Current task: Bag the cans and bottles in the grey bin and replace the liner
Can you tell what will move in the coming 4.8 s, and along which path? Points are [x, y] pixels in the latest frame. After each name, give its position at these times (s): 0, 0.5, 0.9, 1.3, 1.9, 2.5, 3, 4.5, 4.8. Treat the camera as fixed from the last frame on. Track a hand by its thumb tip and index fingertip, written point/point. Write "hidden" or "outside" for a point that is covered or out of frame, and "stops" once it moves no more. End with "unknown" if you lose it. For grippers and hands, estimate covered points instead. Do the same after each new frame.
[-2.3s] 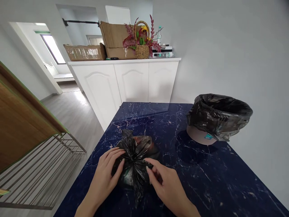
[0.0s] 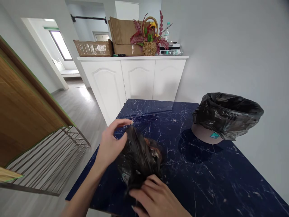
black plastic bag: [139, 160] [140, 162] [137, 167] [139, 172] [142, 172] [145, 173] [143, 170] [144, 173] [144, 173]
clear bottle with teal cap: hidden hidden hidden [136, 174] [132, 183] [119, 176] [102, 134] [108, 128] [108, 128]
clear bottle with teal cap: hidden hidden hidden hidden hidden [151, 175] [146, 171] hidden [147, 191]
left hand: [129, 129]/[131, 123] [130, 146]/[130, 151] [131, 177]/[123, 184] [133, 181]/[126, 191] [124, 180]/[136, 171] [122, 186]/[126, 157] [101, 141]/[96, 127] [114, 151]/[117, 145] [128, 197]/[136, 157]
right hand: [134, 202]/[130, 195] [137, 193]/[128, 174] [140, 181]/[134, 160] [146, 176]/[143, 155] [151, 186]/[149, 167] [151, 185]/[150, 164] [151, 183]/[148, 168] unknown

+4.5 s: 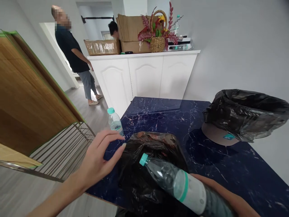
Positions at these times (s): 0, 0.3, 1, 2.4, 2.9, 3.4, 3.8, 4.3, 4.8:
black plastic bag: [151, 169] [151, 169] [149, 170] hidden [151, 179] [151, 179] [151, 179] [151, 180] [153, 171]
clear bottle with teal cap: hidden [155, 187] [95, 137] [111, 128] [110, 130] stops
orange soda can: hidden hidden hidden hidden [171, 178] outside [78, 182] [100, 151] [103, 148]
left hand: [121, 146]/[124, 140] [136, 191]/[143, 153] [102, 133]/[95, 128] [121, 136]/[112, 127] [110, 159]/[106, 153] outside/[144, 190] [96, 180]/[93, 162] [111, 149]/[104, 145] [108, 153]/[90, 141]

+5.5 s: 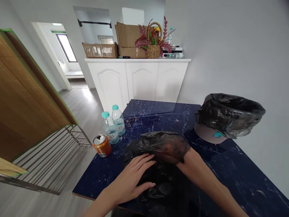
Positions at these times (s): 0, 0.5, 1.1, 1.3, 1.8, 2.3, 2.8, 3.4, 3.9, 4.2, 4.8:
black plastic bag: [158, 169] [157, 202] [157, 202] [157, 202] [157, 202] outside [175, 189] [178, 175] [171, 179] [164, 166] [161, 168]
orange soda can: [171, 151] [171, 190] [90, 174] [88, 168] [93, 158] stops
left hand: [152, 185]/[157, 163] outside/[152, 165] [99, 181]/[93, 168] [99, 170]/[89, 163] [100, 177]/[85, 170] [142, 158]/[145, 150] [135, 134]/[136, 133] [137, 161]/[138, 153] [154, 163]/[155, 147] [153, 157]/[152, 143] [160, 172]/[162, 151]
right hand: [172, 154]/[169, 149] [176, 197]/[174, 164] [154, 208]/[144, 182] [166, 216]/[155, 189] [182, 192]/[178, 169] [206, 185]/[203, 174] [214, 158]/[203, 147] [210, 176]/[194, 163] [176, 157]/[168, 144] [159, 143]/[158, 133] [172, 154]/[167, 142]

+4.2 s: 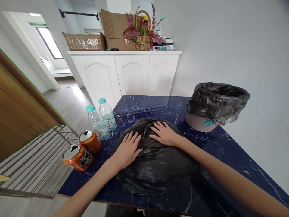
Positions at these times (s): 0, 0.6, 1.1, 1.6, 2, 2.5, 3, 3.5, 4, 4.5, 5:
black plastic bag: [154, 158] [150, 160] [155, 150] [153, 145] [155, 138] [160, 141] [167, 150] [147, 154] [146, 149] [147, 149] [145, 156]
left hand: [144, 150]/[143, 137] [150, 164]/[153, 144] [140, 190]/[152, 168] [134, 130]/[134, 122] [167, 147]/[169, 134] [146, 136]/[148, 127] [161, 162]/[166, 152] [162, 209]/[163, 178] [153, 179]/[156, 163] [147, 165]/[150, 165] [126, 158]/[134, 147]
right hand: [150, 137]/[150, 127] [163, 146]/[158, 134] [178, 173]/[170, 151] [182, 157]/[174, 154] [171, 151]/[167, 133] [175, 150]/[171, 138] [190, 156]/[187, 153] [145, 134]/[144, 133] [143, 145]/[137, 140] [162, 169]/[152, 144] [150, 149]/[156, 156]

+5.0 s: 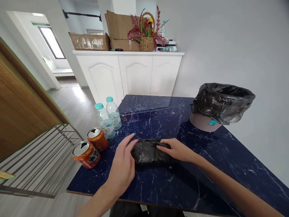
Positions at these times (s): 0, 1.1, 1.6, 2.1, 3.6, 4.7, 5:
black plastic bag: [153, 153] [151, 154] [154, 152] [197, 147] [229, 149] stops
clear bottle with teal cap: [113, 114] [113, 114] [113, 114] [113, 114] [113, 114] [122, 86] [166, 66]
grey bin with black liner: [218, 107] [218, 107] [218, 107] [218, 107] [177, 116] [172, 123] [172, 123]
left hand: [135, 154]/[142, 143] [145, 155]/[147, 141] [135, 161]/[137, 145] [136, 158]/[136, 145] [138, 159]/[140, 147] [123, 75]/[120, 67] [173, 24]/[165, 8]
right hand: [157, 147]/[163, 153] [152, 148]/[146, 138] [159, 148]/[162, 145] [209, 144]/[211, 139] [193, 114]/[193, 110] [219, 132]/[215, 126] [210, 103]/[200, 97]

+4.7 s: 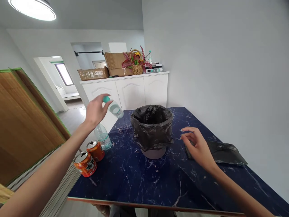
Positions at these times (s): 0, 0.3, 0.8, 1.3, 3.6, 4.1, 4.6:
clear bottle with teal cap: [114, 107] [131, 97] [137, 118] [133, 125] hidden hidden hidden
orange soda can: [96, 151] [96, 151] [96, 151] [96, 151] [98, 154] [116, 108] [142, 130]
grey bin with black liner: [153, 131] [153, 131] [149, 136] [145, 141] hidden hidden [143, 143]
left hand: [112, 101]/[110, 96] [123, 84]/[121, 76] [140, 107]/[139, 102] [140, 127]/[138, 122] [102, 146]/[101, 141] [114, 112]/[105, 98] [110, 128]/[110, 118]
right hand: [182, 135]/[182, 131] [170, 114]/[170, 109] unknown

